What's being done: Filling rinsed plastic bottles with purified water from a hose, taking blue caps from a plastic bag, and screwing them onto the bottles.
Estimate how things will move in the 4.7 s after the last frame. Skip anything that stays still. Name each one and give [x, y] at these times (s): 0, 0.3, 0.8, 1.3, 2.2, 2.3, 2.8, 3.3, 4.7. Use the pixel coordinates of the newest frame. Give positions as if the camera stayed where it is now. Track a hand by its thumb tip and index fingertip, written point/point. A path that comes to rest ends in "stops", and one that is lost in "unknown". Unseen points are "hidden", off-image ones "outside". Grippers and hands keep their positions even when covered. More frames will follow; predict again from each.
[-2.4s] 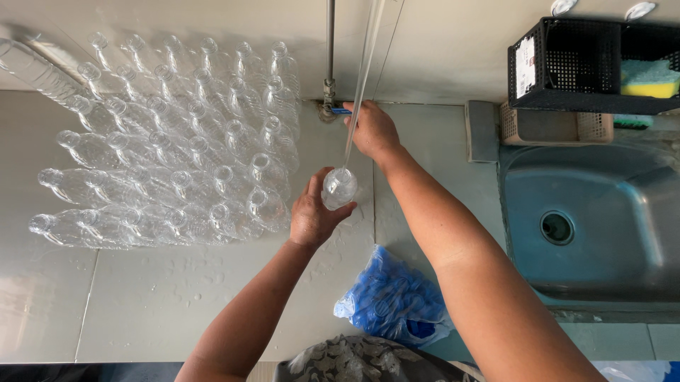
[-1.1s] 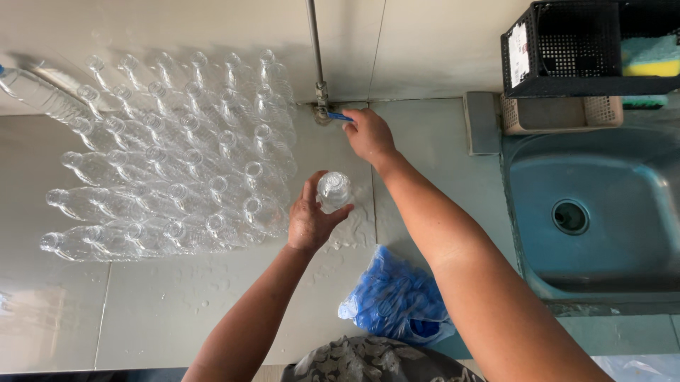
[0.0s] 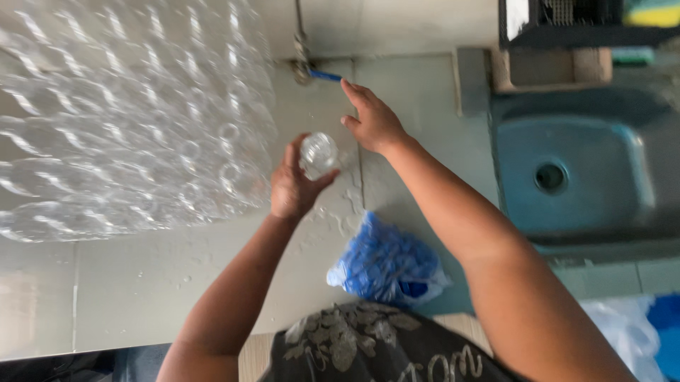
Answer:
clear plastic bottle: [318, 156] [321, 157] [321, 159] [309, 175] [311, 174] [311, 174] [313, 170] [313, 158] [331, 232]
blue bottle cap: hidden hidden hidden hidden [374, 248] [363, 226] [319, 147] [324, 142] hidden
left hand: [340, 179]/[307, 139] [337, 178]/[305, 140] [338, 178]/[306, 138] [334, 198]/[301, 160] [380, 268]/[373, 253] [364, 244]/[354, 242] [343, 194]/[291, 145] [344, 176]/[321, 141] [353, 276]/[327, 191]
right hand: [349, 123]/[348, 92] [415, 262]/[424, 262] [407, 286]/[416, 289] [414, 300]/[421, 296] [379, 270]/[384, 251] [363, 260]/[351, 238] [330, 166]/[316, 148] [320, 162]/[344, 145] unknown

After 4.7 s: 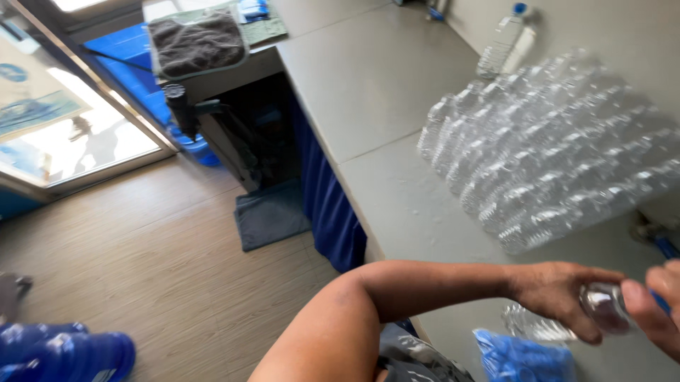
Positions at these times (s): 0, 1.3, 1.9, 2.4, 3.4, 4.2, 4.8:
clear plastic bottle: [606, 308] [512, 248] [470, 218] [433, 95] [452, 31] stops
clear plastic bottle: [537, 227] [537, 227] [537, 227] [537, 227] [537, 227] [628, 275] [590, 262]
blue bottle cap: hidden hidden hidden [451, 43] hidden [605, 0] [605, 0]
left hand: [594, 342]/[630, 291] [464, 247]/[477, 257] [431, 216]/[445, 182] [430, 66]/[428, 53] [453, 2]/[450, 2] [675, 328]/outside [630, 295]/[637, 248]

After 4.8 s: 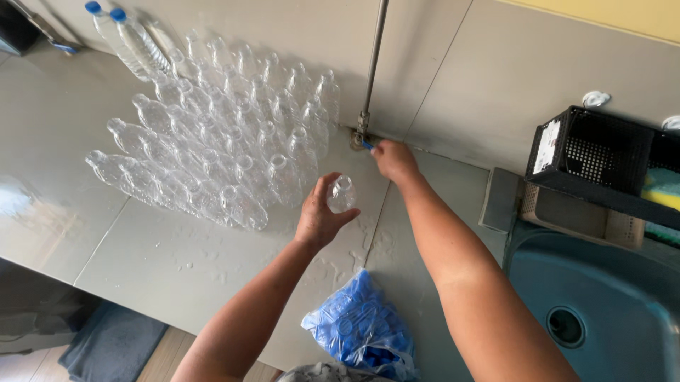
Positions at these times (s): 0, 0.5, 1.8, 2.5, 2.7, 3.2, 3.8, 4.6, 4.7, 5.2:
blue valve lever: [369, 145] [365, 140] hidden hidden hidden [360, 137] [357, 137] [356, 138] [356, 137] [364, 141]
right hand: [377, 155]/[379, 153] [373, 145]/[374, 147] [374, 140]/[372, 148] [376, 142]/[375, 150] [372, 143]/[374, 152] [367, 138]/[374, 144] [366, 139]/[373, 145] [370, 143]/[376, 152] stops

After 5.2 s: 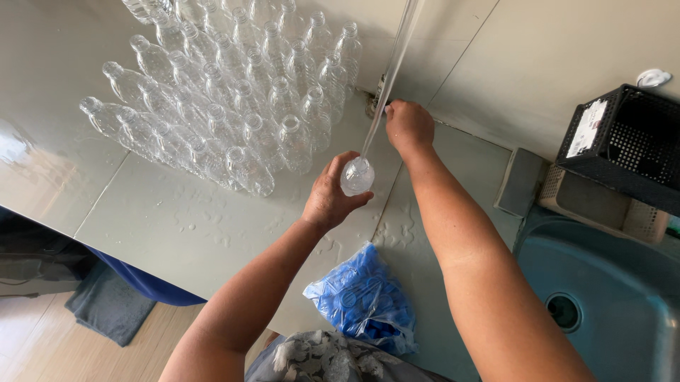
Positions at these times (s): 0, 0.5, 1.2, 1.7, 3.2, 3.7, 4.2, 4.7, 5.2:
blue bottle cap: hidden hidden hidden hidden hidden hidden [369, 206] [358, 166] [352, 168]
left hand: [372, 203]/[357, 159] [371, 203]/[357, 159] [371, 203]/[355, 159] [372, 203]/[355, 160] [367, 211]/[348, 155] [332, 241]/[321, 194] [364, 218]/[346, 154] [376, 202]/[372, 170] [371, 201]/[368, 168]
right hand: [391, 114]/[393, 120] [390, 117]/[393, 122] [389, 123]/[392, 133] [392, 117]/[394, 127] [385, 331]/[391, 315] [390, 325]/[403, 309] [368, 225]/[367, 205] [361, 187]/[367, 172] [355, 181]/[353, 168]

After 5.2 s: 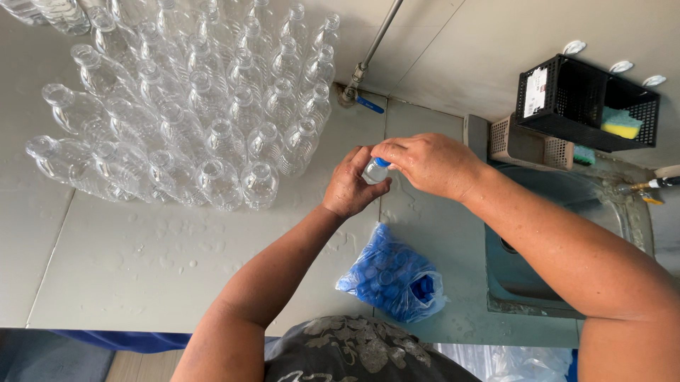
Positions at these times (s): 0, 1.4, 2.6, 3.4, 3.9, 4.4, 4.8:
clear plastic bottle: [374, 172] [403, 188] [341, 287] outside outside outside outside
clear plastic bottle: [259, 184] [259, 184] [259, 184] [259, 184] [259, 184] [259, 184] [335, 207]
blue bottle cap: [382, 161] hidden hidden outside outside outside outside
left hand: [394, 188]/[383, 158] [360, 175]/[360, 190] [348, 310]/[317, 272] outside outside outside [356, 256]/[331, 181]
right hand: [389, 173]/[384, 161] [468, 148]/[480, 171] [342, 256]/[366, 257] [371, 219]/[372, 232] [397, 244]/[404, 257] [251, 216]/[292, 175] [347, 233]/[357, 195]

